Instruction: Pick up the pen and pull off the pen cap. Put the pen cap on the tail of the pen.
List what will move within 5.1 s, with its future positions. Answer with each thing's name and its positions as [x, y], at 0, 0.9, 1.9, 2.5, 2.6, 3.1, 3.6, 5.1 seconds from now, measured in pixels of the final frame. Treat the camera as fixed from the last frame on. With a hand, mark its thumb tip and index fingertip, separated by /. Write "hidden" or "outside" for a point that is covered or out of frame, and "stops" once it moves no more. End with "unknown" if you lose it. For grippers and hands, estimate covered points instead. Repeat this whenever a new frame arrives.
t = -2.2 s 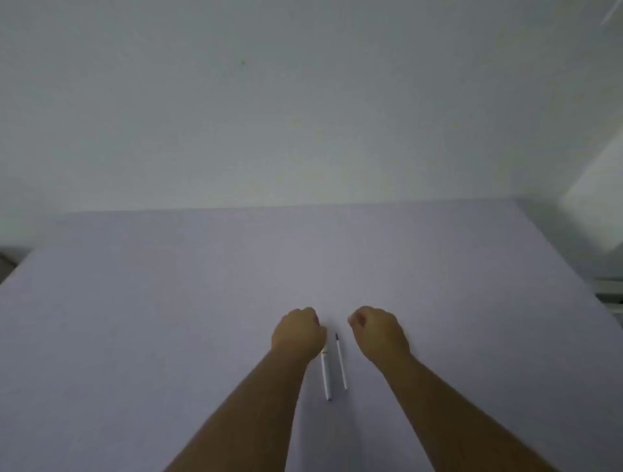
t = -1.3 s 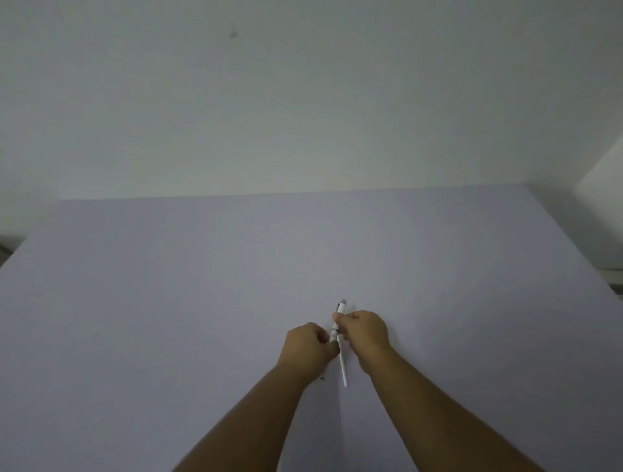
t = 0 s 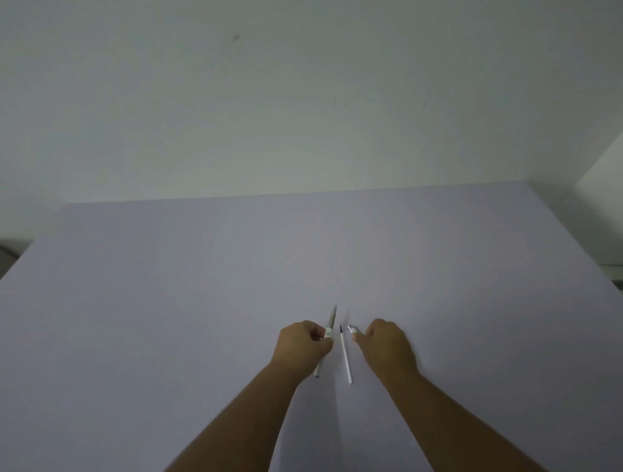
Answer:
silver pen tip section: [332, 317] [341, 313] [344, 312] [346, 311] [343, 315] [346, 313] [345, 312] [370, 325]
left hand: [329, 336]/[326, 338] [330, 338]/[327, 353] [328, 334]/[325, 347] [330, 332]/[327, 341] [330, 332]/[327, 343] [330, 335]/[327, 347] [329, 335]/[324, 351] [336, 342]/[342, 326]
right hand: [355, 326]/[371, 336] [342, 308]/[330, 311] [335, 311]/[330, 306] [340, 307]/[336, 303] [338, 303]/[336, 304] [339, 305]/[337, 304] [337, 301]/[338, 306] [377, 325]/[371, 322]

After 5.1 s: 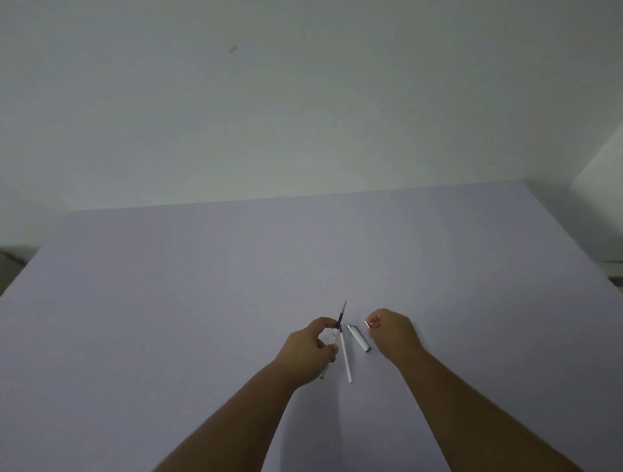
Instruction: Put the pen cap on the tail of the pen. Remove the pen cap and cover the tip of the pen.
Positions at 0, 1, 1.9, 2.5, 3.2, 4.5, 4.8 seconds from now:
white pen barrel: [330, 348] [334, 351] [331, 346] [328, 344] [316, 348] [328, 344] [325, 339]
white ink refill: [346, 356] [346, 356] [346, 356] [346, 356] [340, 348] [339, 326] [332, 320]
silver pen tip section: [369, 325] [370, 338] stops
clear refill with dark ink: [342, 315] [347, 317] [388, 345] [388, 357] [385, 352] stops
left hand: [335, 342]/[341, 326] [337, 346]/[344, 329] [335, 341]/[333, 331] [332, 340]/[329, 333] [322, 350]/[317, 345] [333, 345]/[330, 341] [327, 341]/[332, 321]
right hand: [376, 324]/[370, 322] [372, 322]/[366, 318] [380, 327]/[387, 337] [377, 323]/[381, 330] [343, 347]/[346, 351] [344, 314]/[346, 323] [380, 324]/[377, 330]

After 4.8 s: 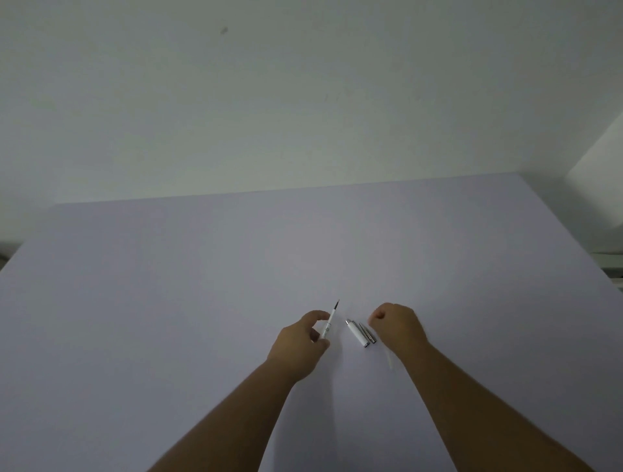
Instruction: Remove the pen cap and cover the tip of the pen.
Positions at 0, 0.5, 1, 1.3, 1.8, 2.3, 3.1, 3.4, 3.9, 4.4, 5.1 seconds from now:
white pen barrel: [323, 336] [325, 336] [327, 337] [327, 339] [326, 336] [330, 334] [327, 329] [328, 327] stops
silver pen tip section: [368, 334] [365, 308] [351, 291] [346, 303] [337, 313] [343, 312] [340, 309] [341, 305] stops
left hand: [326, 338]/[331, 317] [327, 337]/[334, 321] [330, 337]/[335, 318] [331, 340]/[331, 319] [329, 339]/[329, 331] [333, 335]/[332, 325] [330, 330]/[329, 323] [330, 328]/[330, 322] [330, 325]/[329, 319] stops
right hand: [379, 319]/[376, 325] [366, 309]/[369, 321] [352, 283]/[350, 289] [347, 293]/[347, 297] [337, 306]/[333, 305] [328, 303]/[339, 315] [331, 287]/[340, 311] [330, 294]/[335, 309] [329, 297]/[336, 310] [330, 294]/[336, 308] [333, 290]/[333, 301]

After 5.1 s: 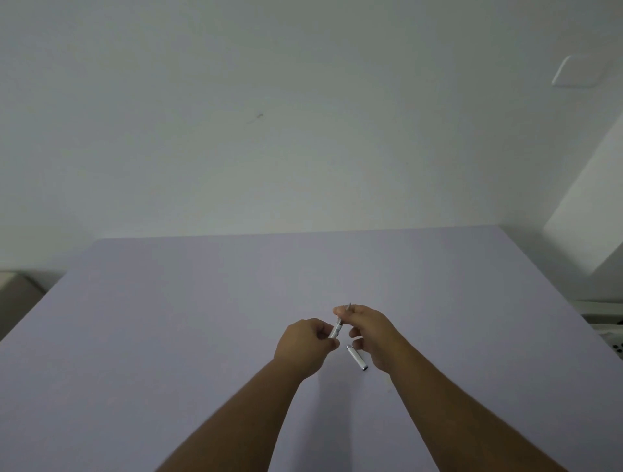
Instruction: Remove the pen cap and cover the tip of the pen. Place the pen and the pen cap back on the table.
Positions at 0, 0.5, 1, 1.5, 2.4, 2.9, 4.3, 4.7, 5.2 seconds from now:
white pen barrel: [332, 336] [336, 337] [334, 338] [324, 350] [330, 353] [330, 355] [333, 366] stops
white pen cap: [357, 358] [357, 358] [357, 358] [357, 356] [347, 304] [336, 320] [331, 337] [336, 340] [334, 341]
silver pen tip section: [343, 317] [348, 319] [346, 317] [330, 324] [337, 328] hidden hidden hidden hidden
clear refill with dark ink: hidden hidden hidden hidden hidden hidden [369, 361] [354, 362] [352, 362]
left hand: [335, 335]/[333, 331] [339, 337]/[336, 332] [335, 335]/[333, 333] [331, 348]/[329, 342] [334, 353]/[334, 349] [334, 353]/[335, 353] [338, 364]/[332, 359] [339, 368]/[335, 365] [339, 369]/[335, 366]
right hand: [335, 307]/[335, 318] [338, 310]/[347, 326] [332, 313]/[337, 323] [357, 341]/[358, 345] [351, 306]/[345, 306] [338, 315]/[334, 321] [374, 360]/[375, 362] [355, 361]/[359, 364] [352, 360]/[357, 366]

